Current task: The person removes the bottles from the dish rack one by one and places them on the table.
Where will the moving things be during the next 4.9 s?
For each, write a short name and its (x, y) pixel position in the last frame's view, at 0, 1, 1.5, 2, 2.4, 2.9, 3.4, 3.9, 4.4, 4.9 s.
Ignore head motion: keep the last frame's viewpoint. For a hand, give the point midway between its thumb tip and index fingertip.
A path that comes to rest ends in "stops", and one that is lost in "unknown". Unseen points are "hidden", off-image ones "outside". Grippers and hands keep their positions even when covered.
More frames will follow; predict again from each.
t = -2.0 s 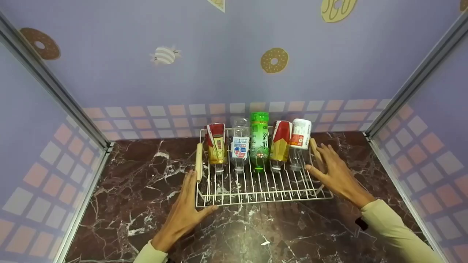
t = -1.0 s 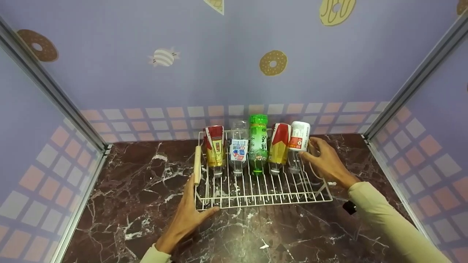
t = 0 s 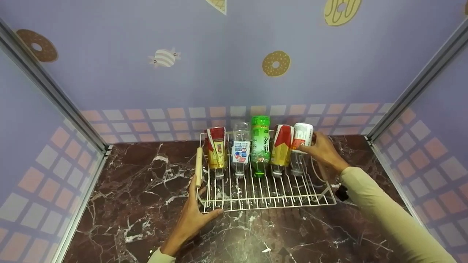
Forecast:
clear bottle with white and red label: (301, 147) (302, 147) (306, 144) (307, 149) (301, 157) (298, 162) (297, 164) (294, 168) (290, 172) (288, 176)
right hand: (296, 140) (297, 138) (307, 134) (307, 137) (299, 145) (294, 149) (293, 154) (288, 161) (284, 165) (280, 168)

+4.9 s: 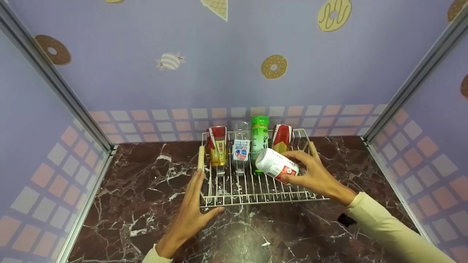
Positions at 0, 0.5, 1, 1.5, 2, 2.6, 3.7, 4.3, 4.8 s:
clear bottle with white and red label: (286, 171) (276, 184) (270, 193) (265, 198) (262, 199) (257, 197) (221, 175) (188, 169) (174, 168)
left hand: (211, 187) (226, 189) (238, 189) (245, 195) (250, 199) (252, 198) (214, 178) (185, 171) (171, 171)
right hand: (278, 164) (269, 178) (263, 188) (256, 195) (255, 196) (251, 194) (269, 174) (276, 170) (279, 168)

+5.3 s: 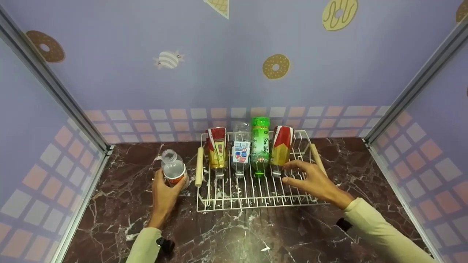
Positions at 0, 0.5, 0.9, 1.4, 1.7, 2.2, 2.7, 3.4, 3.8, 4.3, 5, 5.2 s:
clear bottle with white and red label: (173, 169) (176, 164) (178, 161) stops
left hand: (175, 169) (177, 164) (180, 162) (179, 162) (180, 161) (174, 170) (175, 176) (191, 184) (199, 187) (204, 186) stops
right hand: (281, 170) (282, 170) (282, 170) (282, 168) (283, 168) (287, 167) (286, 167) (289, 164) (289, 164) (290, 162) (289, 152) (287, 152)

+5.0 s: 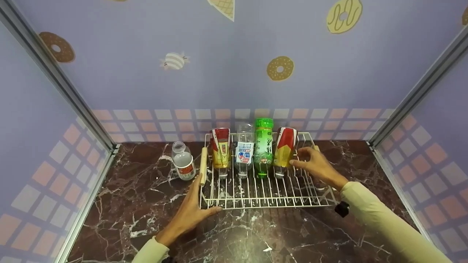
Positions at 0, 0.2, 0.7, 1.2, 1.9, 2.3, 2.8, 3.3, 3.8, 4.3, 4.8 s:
bottle with red and gold label: (284, 151) (284, 151) (284, 151) (284, 150) (286, 148) (290, 147) (289, 154) (284, 158) (278, 163) (272, 174) (265, 189)
right hand: (292, 153) (290, 154) (284, 154) (280, 157) (286, 154) (290, 155) (290, 160) (289, 166) (286, 171) (284, 179) (277, 189)

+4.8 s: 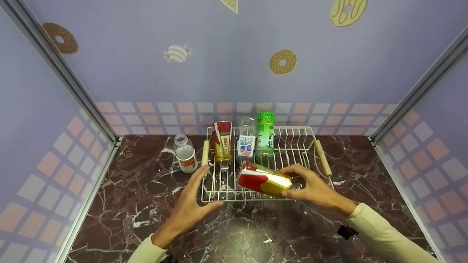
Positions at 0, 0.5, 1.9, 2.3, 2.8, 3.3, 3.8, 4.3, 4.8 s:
bottle with red and gold label: (266, 181) (263, 194) (251, 211) (249, 210) (237, 201) (216, 189) (190, 183) (172, 181) (160, 178)
left hand: (214, 182) (234, 190) (253, 208) (251, 209) (235, 200) (214, 187) (189, 181) (170, 179) (159, 177)
right hand: (278, 181) (274, 192) (266, 207) (264, 205) (270, 193) (273, 187) (274, 186) (278, 182) (279, 181)

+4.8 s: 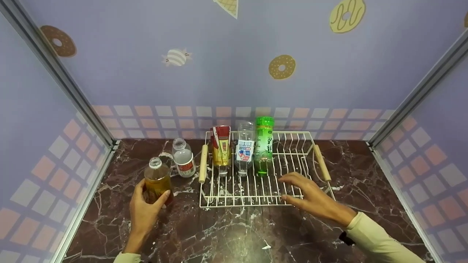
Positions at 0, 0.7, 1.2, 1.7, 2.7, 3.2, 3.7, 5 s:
bottle with red and gold label: (158, 183) (153, 178) (159, 170) (163, 167) stops
left hand: (156, 182) (151, 175) (157, 168) (162, 165) (152, 182) (164, 189) (180, 186) (206, 182)
right hand: (278, 186) (278, 185) (279, 185) (280, 184) (282, 180) (281, 180) (277, 175) (281, 152)

